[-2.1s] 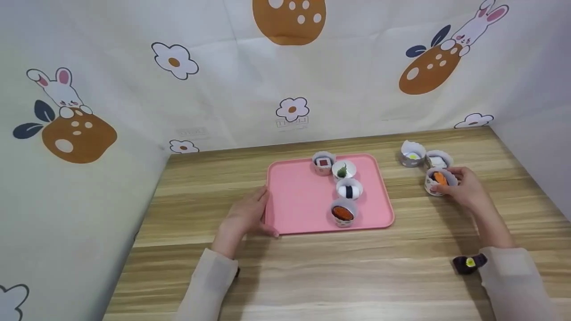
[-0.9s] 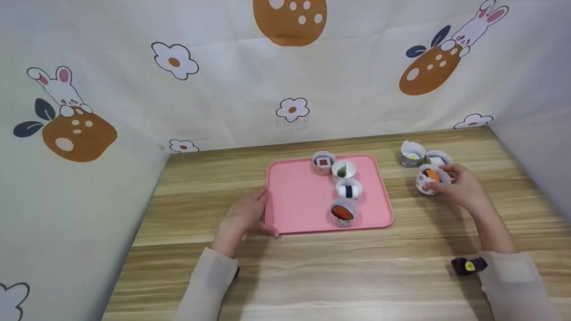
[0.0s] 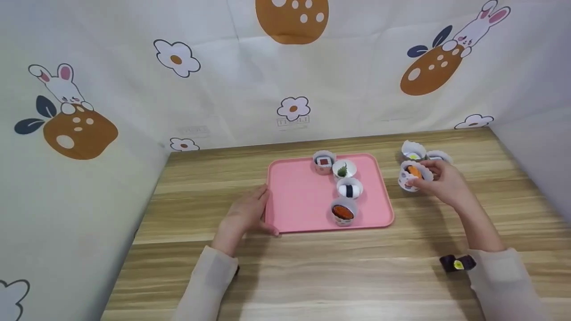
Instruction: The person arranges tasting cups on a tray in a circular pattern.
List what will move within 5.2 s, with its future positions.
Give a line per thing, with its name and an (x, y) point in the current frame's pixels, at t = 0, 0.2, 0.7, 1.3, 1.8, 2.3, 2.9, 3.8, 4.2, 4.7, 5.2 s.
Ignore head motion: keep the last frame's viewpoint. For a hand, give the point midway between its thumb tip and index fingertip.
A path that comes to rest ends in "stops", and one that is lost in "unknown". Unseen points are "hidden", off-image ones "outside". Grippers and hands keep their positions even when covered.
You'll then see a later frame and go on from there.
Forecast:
paper cup with bright orange sushi: (414, 177) (410, 175) (404, 175) (395, 174) (387, 174) (375, 176) (356, 178) (321, 189) (313, 198) (313, 208) (315, 213)
right hand: (410, 174) (407, 174) (399, 174) (391, 173) (383, 174) (372, 176) (352, 177) (315, 190) (308, 200) (307, 210) (309, 214)

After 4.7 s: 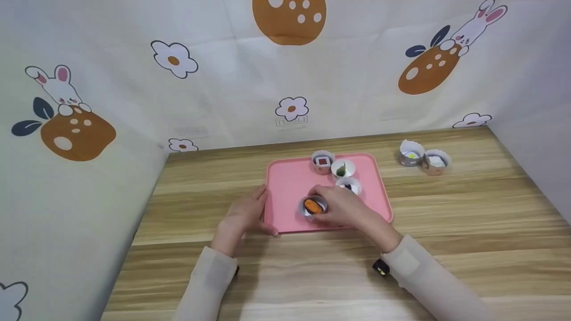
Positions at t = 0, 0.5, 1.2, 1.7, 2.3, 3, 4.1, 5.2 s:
right hand: (306, 210) (308, 214) (313, 212) (321, 205) (334, 196) (350, 190) (383, 168) (415, 147)

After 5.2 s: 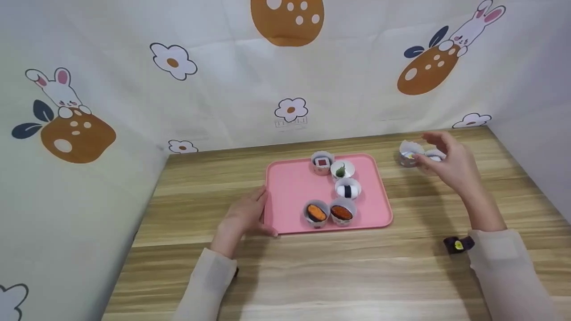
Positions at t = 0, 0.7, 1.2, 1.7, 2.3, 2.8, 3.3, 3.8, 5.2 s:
right hand: (415, 147) (431, 139) (436, 144) (433, 152) (432, 155) (435, 161) (435, 161) (438, 160) (425, 151)

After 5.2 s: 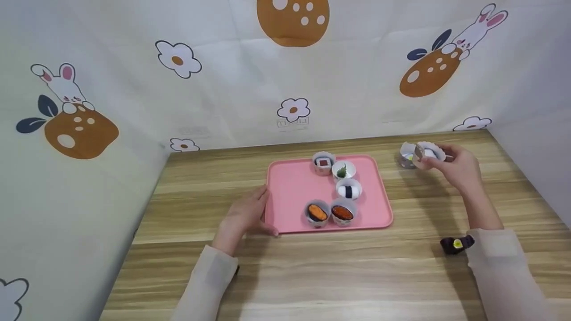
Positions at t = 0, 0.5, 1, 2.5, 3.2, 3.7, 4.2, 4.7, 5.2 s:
paper cup with white square sushi: (429, 155) (417, 155) (404, 156) (355, 165) (329, 170) (309, 179) (302, 190) stops
right hand: (426, 154) (415, 154) (400, 155) (352, 163) (325, 169) (305, 178) (297, 189) stops

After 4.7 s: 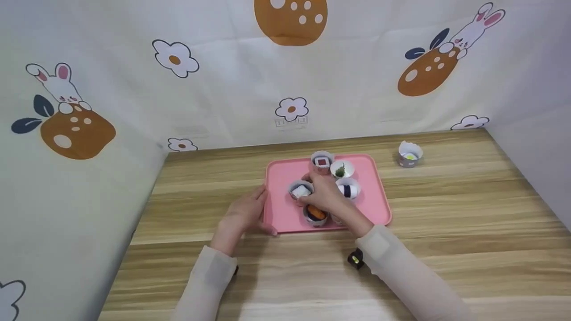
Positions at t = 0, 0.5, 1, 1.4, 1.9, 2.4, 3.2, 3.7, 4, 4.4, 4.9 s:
right hand: (296, 192) (295, 192) (298, 187) (304, 181) (318, 173) (339, 163) (372, 150) (396, 139) (405, 138) (406, 145) (406, 155)

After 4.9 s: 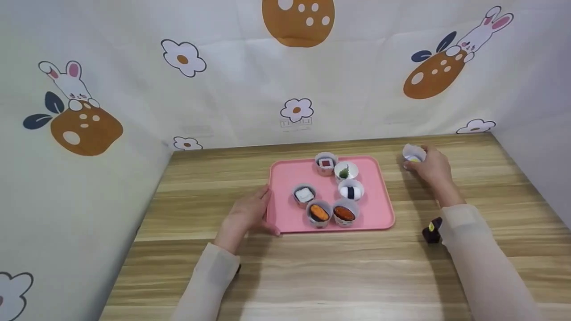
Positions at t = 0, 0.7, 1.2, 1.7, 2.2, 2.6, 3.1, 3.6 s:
paper cup with yellow and white sushi: (413, 157) (407, 153) (397, 151) (381, 149) (347, 151) (322, 160) (310, 168) (307, 172)
right hand: (411, 158) (403, 155) (392, 151) (376, 149) (341, 153) (318, 160) (306, 169) (303, 173)

